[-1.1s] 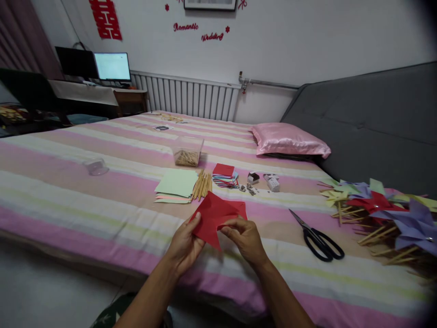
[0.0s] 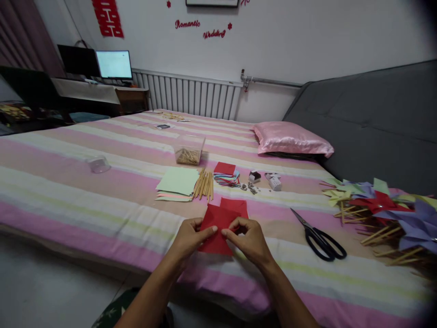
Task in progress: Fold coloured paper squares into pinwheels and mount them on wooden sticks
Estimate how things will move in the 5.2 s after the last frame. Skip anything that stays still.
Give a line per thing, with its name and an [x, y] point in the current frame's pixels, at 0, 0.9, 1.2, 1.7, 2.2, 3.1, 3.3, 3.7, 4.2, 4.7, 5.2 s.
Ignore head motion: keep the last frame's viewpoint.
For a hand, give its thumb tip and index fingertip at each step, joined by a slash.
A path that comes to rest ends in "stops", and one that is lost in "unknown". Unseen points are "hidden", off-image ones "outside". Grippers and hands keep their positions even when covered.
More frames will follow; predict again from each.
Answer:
red paper pinwheel: [218, 230] [218, 233] [218, 233] [219, 234] [208, 220] [218, 215] [219, 215] [220, 217] [223, 216] [221, 229] [221, 234]
left hand: [221, 226]/[220, 225] [221, 232]/[218, 233] [220, 234]/[217, 235] [221, 234]/[221, 231] [207, 213]/[206, 213] [218, 217]/[215, 219] [219, 219]/[216, 221] [221, 219]/[218, 219] [223, 218]/[222, 220] [224, 225]/[219, 233] [225, 232]/[222, 229]
right hand: [224, 229]/[228, 235] [222, 229]/[229, 227] [223, 226]/[225, 211] [231, 219]/[229, 205] [227, 228]/[222, 215] [223, 219]/[226, 226] [223, 218]/[228, 226] [226, 216]/[234, 225] [228, 215]/[237, 223] [225, 228]/[234, 230] [225, 230]/[232, 232]

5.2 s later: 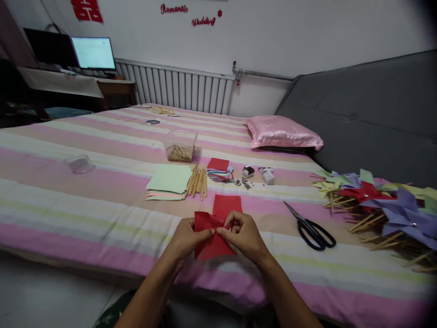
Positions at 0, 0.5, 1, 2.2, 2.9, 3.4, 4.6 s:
red paper pinwheel: [214, 233] [214, 224] [211, 218] [210, 219] [209, 215] [214, 218] [210, 221]
left hand: [219, 231]/[216, 229] [216, 225]/[215, 222] [209, 217]/[207, 216] [212, 217]/[211, 213] [208, 214]/[207, 215] [215, 218]/[214, 216] [209, 218]/[204, 223]
right hand: [218, 230]/[226, 230] [220, 223]/[226, 198] [230, 213]/[231, 201] [214, 218]/[216, 224] [215, 218]/[227, 208] [217, 217]/[217, 221] [218, 219]/[220, 211]

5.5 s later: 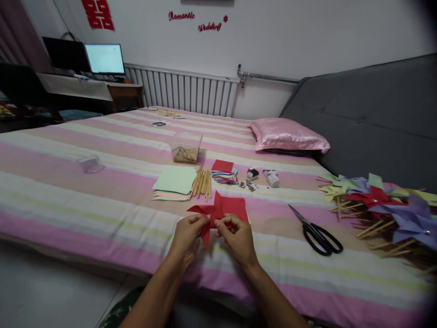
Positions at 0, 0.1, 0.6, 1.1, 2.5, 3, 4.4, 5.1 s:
red paper pinwheel: [213, 216] [214, 216] [216, 218] [214, 209] [203, 210] [201, 214] [204, 213] [205, 211]
left hand: [213, 217]/[206, 226] [215, 217]/[210, 224] [219, 217]/[214, 224] [215, 213]/[210, 217] [204, 209]/[200, 217] [202, 214]/[199, 221] [204, 213]/[201, 218] [207, 212]/[203, 216]
right hand: [217, 221]/[216, 229] [218, 220]/[218, 229] [221, 219]/[221, 227] [228, 211]/[230, 213] [252, 191]/[251, 195] [259, 217]/[256, 215] [263, 215]/[258, 216] [263, 215]/[260, 216]

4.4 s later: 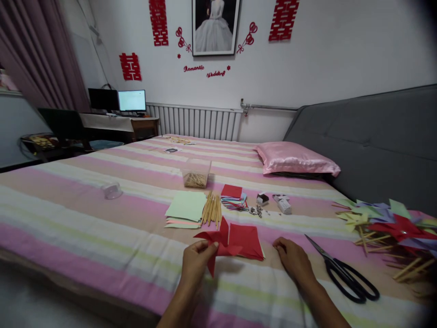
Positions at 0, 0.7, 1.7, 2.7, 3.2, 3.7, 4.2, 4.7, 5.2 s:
red paper pinwheel: [219, 242] [220, 240] [225, 239] [235, 245] [236, 246] [238, 247] [238, 252] stops
left hand: [219, 243]/[216, 248] [222, 242]/[219, 246] [225, 241]/[220, 243] [238, 251]/[232, 255] [238, 253]/[230, 256] [238, 254]/[234, 257] [240, 256]/[237, 259] [242, 257]/[238, 262] [245, 259]/[240, 254]
right hand: [280, 246]/[274, 247] [281, 247]/[277, 247] [282, 245]/[279, 244] [237, 252]/[236, 251] [238, 252]/[238, 254] [239, 254]/[242, 241] [238, 256]/[236, 254] stops

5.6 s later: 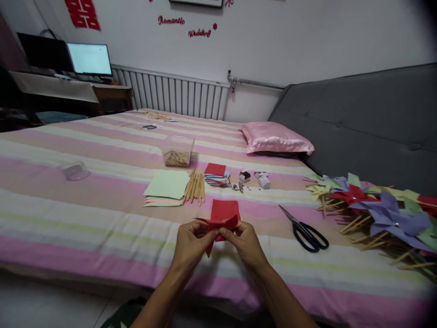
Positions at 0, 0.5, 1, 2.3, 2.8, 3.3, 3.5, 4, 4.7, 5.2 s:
red paper pinwheel: [218, 225] [219, 226] [223, 227] [225, 236] [232, 234] [234, 236] [238, 240] [235, 249] [233, 244] [233, 243]
wooden stick: hidden hidden hidden hidden [192, 222] [198, 217] [206, 222] [215, 235] [218, 236] [220, 235]
left hand: [223, 230]/[219, 229] [222, 234]/[220, 232] [196, 206]/[198, 211] [194, 193]/[193, 196] [196, 225]/[193, 229] [197, 223]/[198, 228] [202, 227]/[203, 235] [207, 239]/[206, 242] [206, 239]/[205, 247] [207, 238]/[204, 245]
right hand: [220, 229]/[217, 228] [219, 229]/[218, 228] [222, 228]/[220, 226] [224, 236]/[219, 229] [233, 238]/[227, 233] [234, 238]/[227, 231] [237, 240]/[234, 239] [241, 245]/[240, 245] stops

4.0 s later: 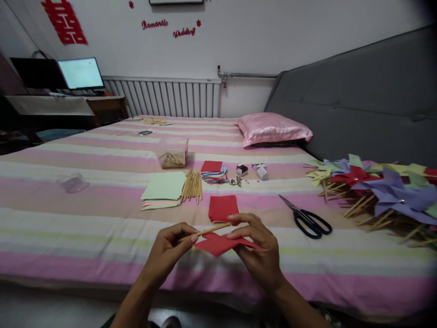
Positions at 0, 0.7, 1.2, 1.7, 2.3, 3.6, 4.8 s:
red paper pinwheel: [224, 243] [222, 239] [223, 238] [222, 237] [222, 237] [223, 217] [232, 211]
left hand: [198, 236]/[198, 239] [197, 236]/[198, 244] [198, 235]/[196, 242] [198, 235]/[196, 242] [196, 235]/[195, 243] [198, 230]/[201, 237] [208, 232]/[213, 235]
right hand: [230, 239]/[228, 238] [229, 236]/[229, 236] [229, 237]/[229, 237] [229, 237]/[229, 237] [227, 236]/[228, 237] [226, 223]/[230, 210] [233, 213]/[233, 211]

